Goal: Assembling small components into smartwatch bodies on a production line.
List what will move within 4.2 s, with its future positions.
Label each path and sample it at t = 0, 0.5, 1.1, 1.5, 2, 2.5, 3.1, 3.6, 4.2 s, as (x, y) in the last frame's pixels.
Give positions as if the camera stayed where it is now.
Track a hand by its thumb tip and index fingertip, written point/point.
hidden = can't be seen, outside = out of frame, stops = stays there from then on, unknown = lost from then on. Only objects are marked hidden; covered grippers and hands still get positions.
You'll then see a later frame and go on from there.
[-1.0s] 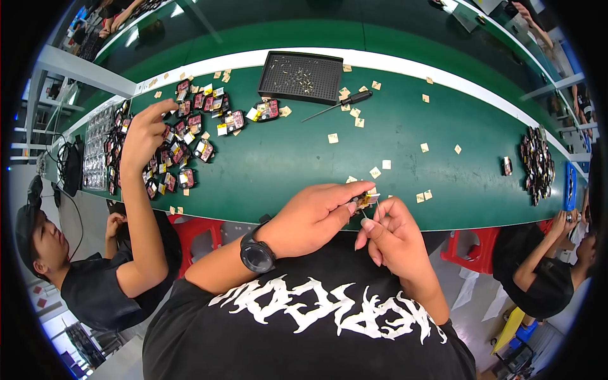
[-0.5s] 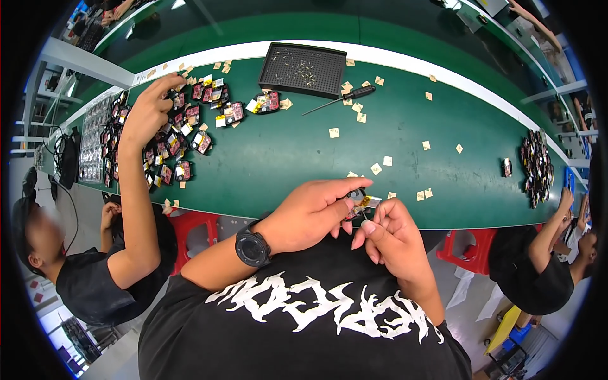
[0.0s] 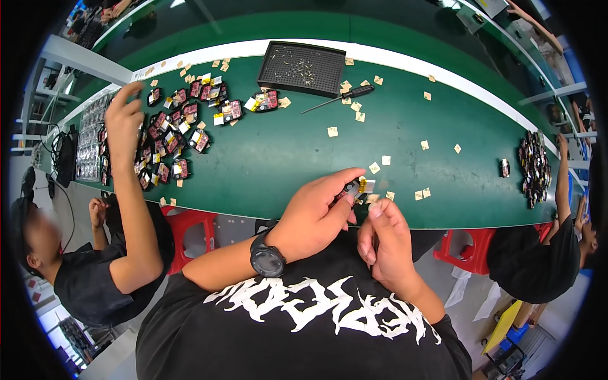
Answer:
black smartwatch body with red circuit board: (353, 191) (356, 203) (364, 205) (368, 203) (374, 216) (364, 214) (364, 221) (364, 222) (372, 230)
metal tweezers: (374, 237) (387, 223) hidden hidden hidden hidden hidden hidden hidden
left hand: (351, 197)/(363, 174) (352, 207)/(367, 180) (357, 213)/(377, 185) (353, 210)/(377, 189) (354, 225)/(386, 199) (356, 220)/(377, 198) (349, 235)/(379, 197) (340, 236)/(382, 197) (343, 237)/(388, 203)
right hand: (374, 206)/(368, 215) (371, 218)/(371, 196) (375, 219)/(378, 214) (371, 215)/(371, 207) (370, 219)/(382, 212) (371, 217)/(373, 216) (376, 221)/(380, 219) (402, 253)/(406, 252) (402, 267)/(391, 255)

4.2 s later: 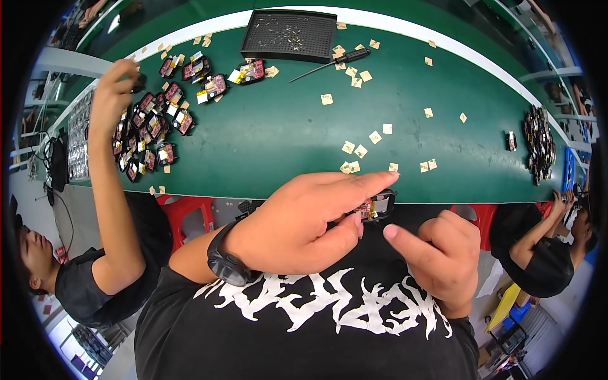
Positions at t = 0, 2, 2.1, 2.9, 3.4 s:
left hand: (344, 216)/(393, 175) (345, 213)/(391, 192) (347, 213)/(390, 191) (338, 205)/(385, 182) (330, 211)/(390, 184)
right hand: (410, 247)/(398, 234) (390, 247)/(389, 231) (390, 245)/(388, 230) (392, 241)/(393, 223) (389, 240)/(389, 222)

